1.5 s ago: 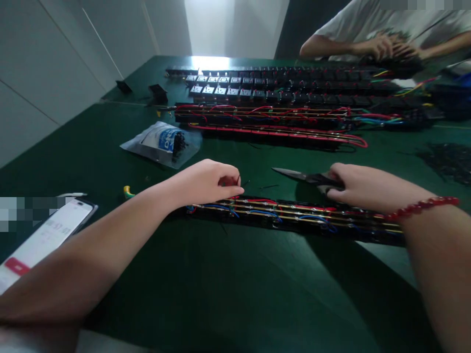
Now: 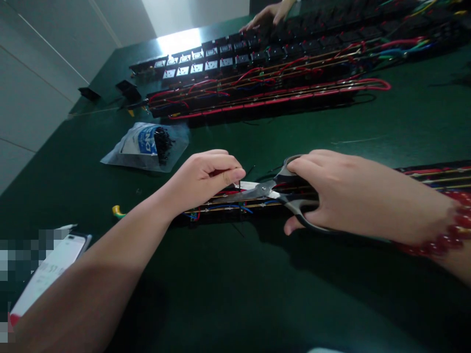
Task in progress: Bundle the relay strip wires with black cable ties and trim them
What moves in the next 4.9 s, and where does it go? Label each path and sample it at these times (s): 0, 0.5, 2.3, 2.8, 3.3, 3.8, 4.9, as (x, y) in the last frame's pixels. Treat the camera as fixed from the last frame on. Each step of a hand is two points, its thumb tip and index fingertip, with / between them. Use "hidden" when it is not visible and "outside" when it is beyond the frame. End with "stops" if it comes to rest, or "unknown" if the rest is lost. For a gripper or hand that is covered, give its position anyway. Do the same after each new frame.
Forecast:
grey-handled scissors: (277, 191) (271, 193) hidden hidden (334, 223) (327, 224) hidden
black cable tie tail: (239, 183) (240, 185) (238, 171) hidden hidden hidden hidden
left hand: (245, 171)/(239, 185) (246, 173)/(242, 187) (235, 156)/(234, 172) (246, 205)/(250, 187) (239, 199)/(249, 192) (239, 201)/(248, 195) (235, 200)/(247, 199)

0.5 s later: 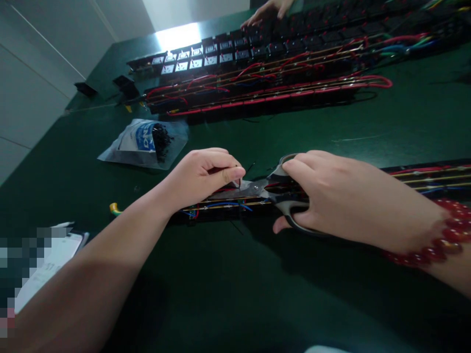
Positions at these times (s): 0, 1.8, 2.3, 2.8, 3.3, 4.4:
grey-handled scissors: (271, 190) hidden hidden (334, 221) (327, 221) hidden
black cable tie tail: (240, 181) (237, 167) hidden hidden hidden hidden
left hand: (246, 170)/(241, 184) (234, 152)/(234, 168) (245, 202)/(250, 184) (238, 196)/(248, 189) (238, 198)/(248, 192) (235, 198)/(247, 196)

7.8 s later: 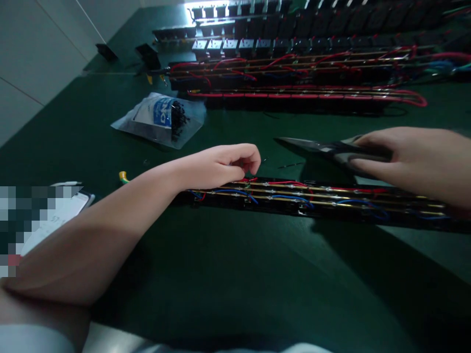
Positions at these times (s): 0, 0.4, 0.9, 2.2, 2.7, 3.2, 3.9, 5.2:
grey-handled scissors: (340, 151) (324, 153) (322, 149) stops
black relay strip with colored wires: (299, 199) (298, 196) (298, 199) (363, 202) stops
left hand: (243, 174)/(253, 176) (246, 175)/(253, 178) (246, 176)/(253, 179) (230, 163)/(246, 156) (260, 178)/(265, 173) (193, 127)/(193, 122) (186, 122)/(190, 126) (191, 127)/(207, 118)
right hand: (351, 153)/(355, 151) (335, 149)/(333, 145) (278, 195)/(277, 186) (306, 198)/(304, 191) (303, 199)/(296, 168) (299, 198)/(292, 168) stops

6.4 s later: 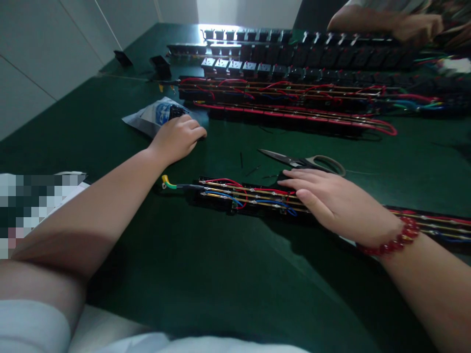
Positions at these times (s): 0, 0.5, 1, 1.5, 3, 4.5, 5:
small bunch of black cable ties: (202, 137) (209, 140) (211, 153) (217, 159) (227, 170) hidden hidden
black cable tie: hidden hidden hidden hidden (217, 161) (249, 187) (243, 191)
left hand: (197, 136)/(203, 135) (205, 141)/(214, 138) (207, 154)/(213, 148) (212, 164)/(218, 157) (220, 167)/(217, 170) (235, 178)/(235, 183) (234, 180)/(234, 186)
right hand: (295, 188)/(280, 181) (293, 190)/(280, 183) (288, 193)/(280, 183) (287, 194)/(279, 183) (288, 192)/(282, 183) (261, 188)/(258, 187) (255, 201)/(247, 204)

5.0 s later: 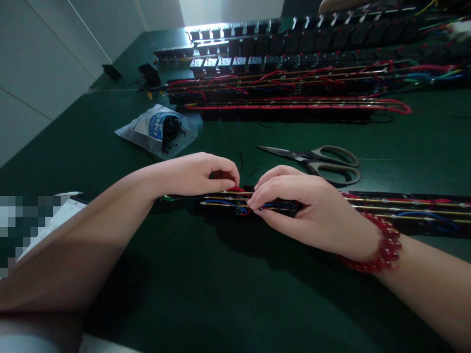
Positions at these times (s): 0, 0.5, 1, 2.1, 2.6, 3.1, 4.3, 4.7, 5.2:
black cable tie: (245, 196) (245, 192) (249, 187) (250, 189) (252, 190) (250, 190) (251, 188) (246, 186) (243, 175)
left hand: (234, 185)/(235, 190) (238, 180)/(243, 185) (242, 184)/(244, 184) (247, 188)/(249, 184) (250, 188)/(251, 188) (249, 187)/(257, 189) (243, 188)/(248, 192) (243, 187)/(243, 188) (243, 181)/(243, 180)
right hand: (260, 207)/(250, 212) (255, 205)/(246, 211) (254, 189)/(252, 190) (254, 191)/(252, 191) (254, 190)/(252, 191) (257, 187)/(253, 194) (270, 171)/(270, 175) (267, 176)/(263, 179) (267, 178)/(261, 183)

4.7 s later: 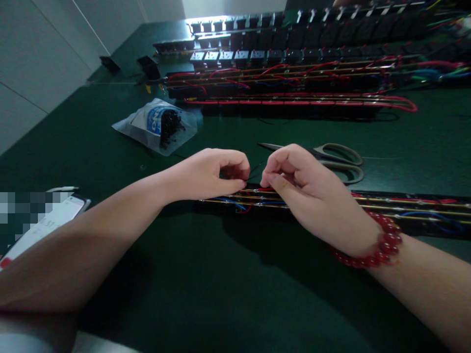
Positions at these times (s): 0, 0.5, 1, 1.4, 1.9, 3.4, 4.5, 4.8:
black cable tie: (246, 183) (243, 171) (243, 175) (243, 175) (243, 175) hidden hidden hidden
black cable tie: hidden hidden hidden (232, 168) (247, 171) (257, 178) stops
left hand: (243, 184)/(243, 185) (244, 178)/(243, 177) (226, 172)/(224, 167) (226, 166)/(223, 171) (240, 167)/(236, 171) (242, 178)/(244, 181) (242, 188)/(246, 186) (242, 188)/(244, 187)
right hand: (268, 173)/(264, 176) (268, 175)/(262, 180) (270, 176)/(262, 181) (269, 176)/(263, 183) (263, 172)/(264, 169) (270, 160)/(270, 168) (264, 173)/(258, 172) (267, 164)/(266, 169)

